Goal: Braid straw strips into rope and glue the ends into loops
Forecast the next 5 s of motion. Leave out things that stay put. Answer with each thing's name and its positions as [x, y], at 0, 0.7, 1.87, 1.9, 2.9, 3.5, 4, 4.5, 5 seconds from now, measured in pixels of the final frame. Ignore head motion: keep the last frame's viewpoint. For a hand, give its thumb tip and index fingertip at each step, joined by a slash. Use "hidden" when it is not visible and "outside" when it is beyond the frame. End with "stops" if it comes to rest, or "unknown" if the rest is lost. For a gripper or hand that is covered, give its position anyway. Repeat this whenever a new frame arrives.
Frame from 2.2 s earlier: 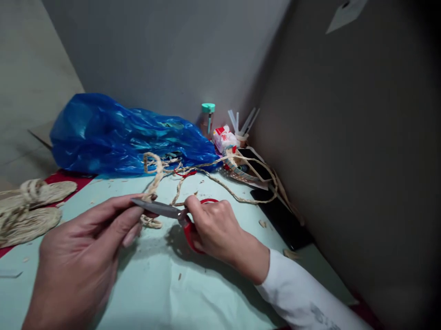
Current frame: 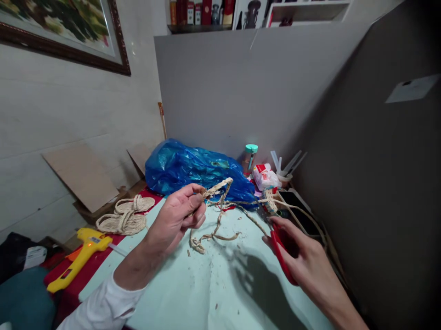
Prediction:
red-handled scissors: [277, 241] [295, 195] [263, 205] [260, 206] [260, 207] [265, 207] [261, 234] [265, 207] [264, 201]
braided straw rope: [217, 188] [261, 196] [239, 165] [239, 166] [240, 169] [242, 182] [222, 154] [234, 199] [234, 209]
left hand: [206, 192]/[207, 197] [256, 198]/[253, 206] [231, 171]/[231, 188] [232, 172]/[232, 188] [234, 184]/[239, 201] [237, 184]/[244, 200] [214, 160]/[224, 157] [237, 200]/[240, 192] [244, 199]/[253, 185]
right hand: [269, 237]/[269, 223] [263, 196]/[283, 187] [247, 206]/[256, 192] [246, 207]/[255, 192] [269, 205]/[259, 199] [256, 202]/[257, 198] [268, 235]/[266, 237] [245, 212]/[249, 192] [248, 213]/[247, 184]

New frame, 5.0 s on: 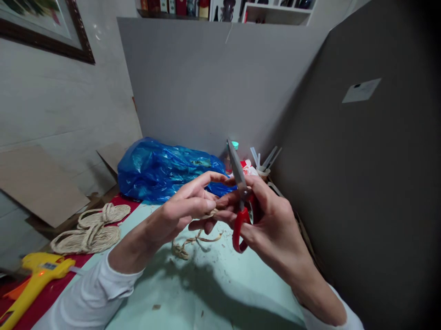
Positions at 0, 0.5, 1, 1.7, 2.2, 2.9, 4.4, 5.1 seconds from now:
red-handled scissors: [242, 202] [257, 186] [261, 189] [251, 236] [250, 247] [237, 277] [247, 292] [262, 256]
braided straw rope: [212, 214] [197, 239] [194, 235] [192, 255] [207, 275] [191, 310] [190, 328] [155, 290]
left hand: [221, 203]/[231, 185] [221, 184]/[225, 180] [230, 195]/[228, 187] [225, 196]/[226, 200] [233, 216]/[237, 223] [224, 253]/[223, 261] [232, 258]/[232, 268] [193, 213]/[192, 213]
right hand: [227, 215]/[224, 185] [226, 193]/[239, 185] [230, 188]/[243, 184] [230, 242]/[234, 225] [231, 237]/[236, 244] [223, 270]/[229, 277] [226, 280]/[236, 296] [271, 262]/[267, 247]

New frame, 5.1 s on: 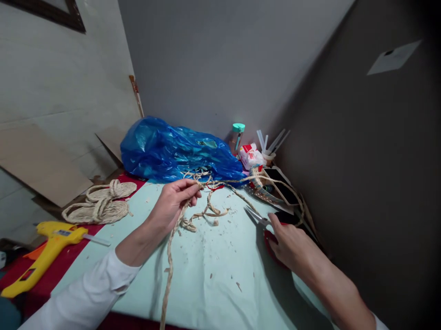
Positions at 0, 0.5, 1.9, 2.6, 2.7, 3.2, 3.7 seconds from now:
red-handled scissors: [267, 231] [274, 241] stops
braided straw rope: [170, 252] [173, 253] [193, 237] [191, 243] [190, 243] [184, 243] [181, 247]
left hand: [204, 186]/[202, 187] [215, 202]/[211, 201] [216, 208]/[215, 207] [219, 215]/[218, 208] [218, 215]/[218, 209] [216, 218]/[215, 210] [219, 222]/[215, 218]
right hand: [275, 237]/[271, 224] [215, 208]/[218, 208] [218, 213]/[222, 210] [221, 215]/[219, 214] [223, 216]/[219, 215] [224, 216]/[218, 211] [221, 218]/[216, 221]

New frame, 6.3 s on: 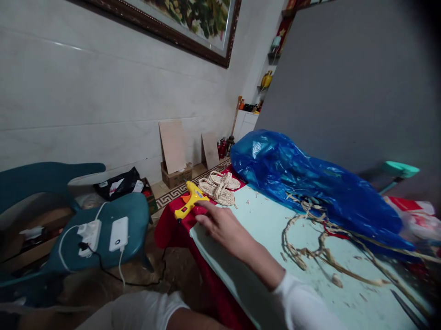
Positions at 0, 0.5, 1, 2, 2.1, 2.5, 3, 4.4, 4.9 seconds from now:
braided straw rope: hidden hidden hidden [347, 270] [340, 269] [340, 278] [339, 276] [304, 244] [304, 245]
yellow hot glue gun: [194, 196] [199, 198] [304, 214] [437, 273] [430, 272] [435, 276] outside hidden hidden
right hand: [199, 215]/[193, 207] [193, 207]/[190, 219] [322, 250]/[318, 242] [401, 278]/[408, 284] [393, 276]/[400, 285] [392, 274]/[397, 285] [392, 272]/[392, 279] unknown

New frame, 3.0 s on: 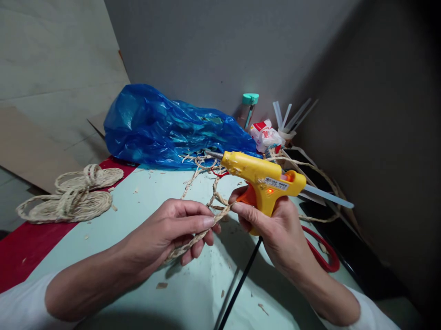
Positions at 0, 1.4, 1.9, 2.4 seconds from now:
braided straw rope: [196, 238] [149, 232] stops
left hand: [219, 221]/[219, 230] [189, 182]/[187, 183] [191, 183]/[188, 183] [191, 184]/[190, 187]

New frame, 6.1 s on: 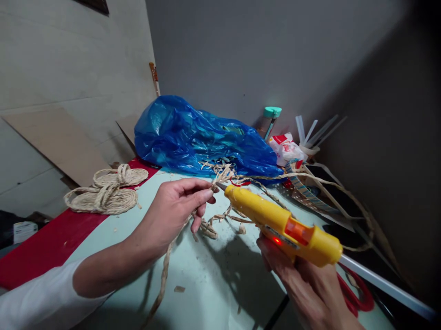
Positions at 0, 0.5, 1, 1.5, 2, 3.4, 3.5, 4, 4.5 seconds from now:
left hand: [218, 191]/[217, 190] [218, 191]/[212, 186] [213, 194]/[210, 188] [215, 191]/[209, 190] [215, 192]/[208, 189] stops

